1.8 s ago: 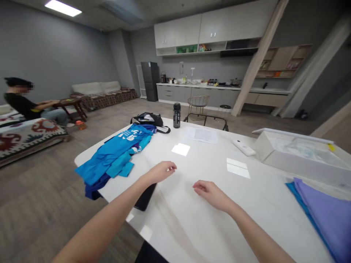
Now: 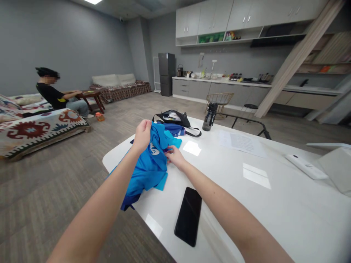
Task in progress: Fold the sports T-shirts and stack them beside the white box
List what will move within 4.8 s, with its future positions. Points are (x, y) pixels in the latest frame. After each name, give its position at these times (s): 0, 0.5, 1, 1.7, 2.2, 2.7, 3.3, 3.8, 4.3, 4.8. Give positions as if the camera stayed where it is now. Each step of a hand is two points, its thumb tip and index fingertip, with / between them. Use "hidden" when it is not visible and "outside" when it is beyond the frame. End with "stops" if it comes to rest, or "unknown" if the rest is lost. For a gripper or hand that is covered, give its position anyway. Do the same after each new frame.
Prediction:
blue sports T-shirt with chest logos: (149, 161) (124, 151) outside hidden outside hidden hidden outside hidden outside
right hand: (163, 153)/(166, 145) (184, 125)/(177, 123) unknown

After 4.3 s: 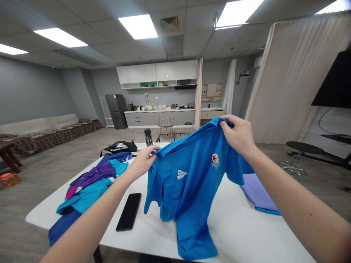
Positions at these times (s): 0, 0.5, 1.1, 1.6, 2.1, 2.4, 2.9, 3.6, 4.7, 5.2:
blue sports T-shirt with chest logos: (191, 183) (192, 178) (191, 173) (189, 157) (182, 206) (190, 185) (182, 183) (182, 185) (182, 189) (181, 191)
left hand: (159, 156)/(163, 150) (156, 142)/(157, 145) (135, 124)/(138, 129) (47, 33)/(59, 54) (80, 53)/(76, 81) (148, 118)/(143, 124) (164, 148)/(162, 151) (161, 156)/(158, 157) (150, 159)/(149, 157) (146, 161)/(147, 159)
right hand: (222, 120)/(216, 120) (225, 121)/(221, 123) (233, 114)/(235, 122) outside (311, 43)/(314, 64) (222, 114)/(228, 119) (194, 146)/(197, 148) (199, 152)/(200, 152) (211, 160)/(214, 159) (203, 162)/(207, 159)

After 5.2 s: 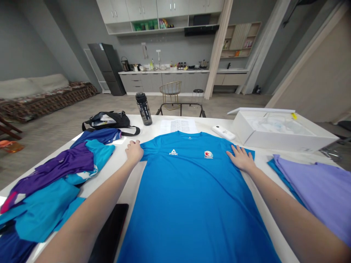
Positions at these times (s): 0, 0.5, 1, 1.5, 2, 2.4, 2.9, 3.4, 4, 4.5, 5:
blue sports T-shirt with chest logos: (192, 194) (186, 187) (188, 186) (191, 199) (193, 203) (196, 212) (196, 216) (196, 218) (197, 221) (196, 224) (196, 227)
left hand: (140, 145)/(141, 141) (178, 141)/(175, 136) (178, 135)/(175, 130) (182, 173)/(179, 162) (169, 221)/(163, 198) outside/(167, 255) outside outside outside outside outside
right hand: (228, 151)/(233, 146) (196, 142)/(199, 137) (197, 134)/(201, 129) (202, 171)/(207, 161) (229, 213)/(233, 193) outside/(246, 253) outside outside outside outside outside

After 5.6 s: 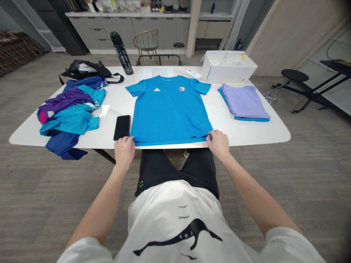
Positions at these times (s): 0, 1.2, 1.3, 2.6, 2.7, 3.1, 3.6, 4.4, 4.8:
blue sports T-shirt with chest logos: (171, 110) (170, 110) (171, 110) (171, 112) (171, 112) (173, 122) (170, 119) (170, 116) (169, 116)
left hand: (133, 141)/(135, 137) (131, 143)/(133, 139) (131, 144)/(133, 139) (124, 147)/(126, 145) (125, 134)/(127, 132) (136, 86)/(132, 84) (135, 83)/(133, 85) (158, 84)/(156, 81) (144, 84)/(144, 81)
right hand: (209, 135)/(208, 135) (207, 138)/(208, 134) (209, 138)/(209, 137) (220, 144)/(218, 140) (217, 134)/(216, 134) (186, 90)/(186, 91) (175, 85)/(176, 84) (175, 81)/(179, 79) (198, 78)/(198, 81)

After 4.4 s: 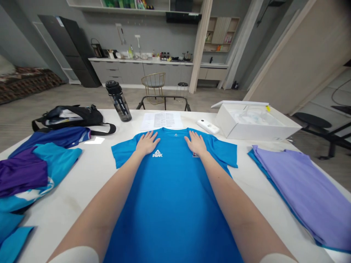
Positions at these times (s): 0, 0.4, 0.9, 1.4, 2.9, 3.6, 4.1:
blue sports T-shirt with chest logos: (174, 191) (173, 191) (176, 194) (174, 199) (174, 199) (174, 199) (171, 209)
left hand: (160, 139)/(157, 133) (141, 138)/(141, 133) (134, 140)/(130, 135) (134, 144)/(132, 138) (143, 141)/(141, 135) (213, 211)/(210, 185) outside
right hand: (184, 136)/(188, 132) (216, 136)/(215, 137) (219, 141)/(222, 137) (210, 143)/(212, 138) (209, 138)/(211, 134) (225, 148)/(227, 143) (225, 145)/(233, 144)

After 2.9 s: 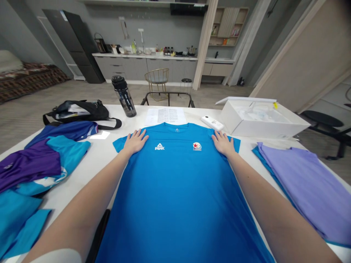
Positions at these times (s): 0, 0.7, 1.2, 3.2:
blue sports T-shirt with chest logos: (178, 188) (178, 188) (175, 202) (167, 206)
left hand: (148, 137)/(146, 131) (216, 204)/(214, 180) outside outside
right hand: (213, 135)/(215, 131) (230, 145)/(231, 140) (229, 142)/(237, 142) (192, 132)/(195, 127)

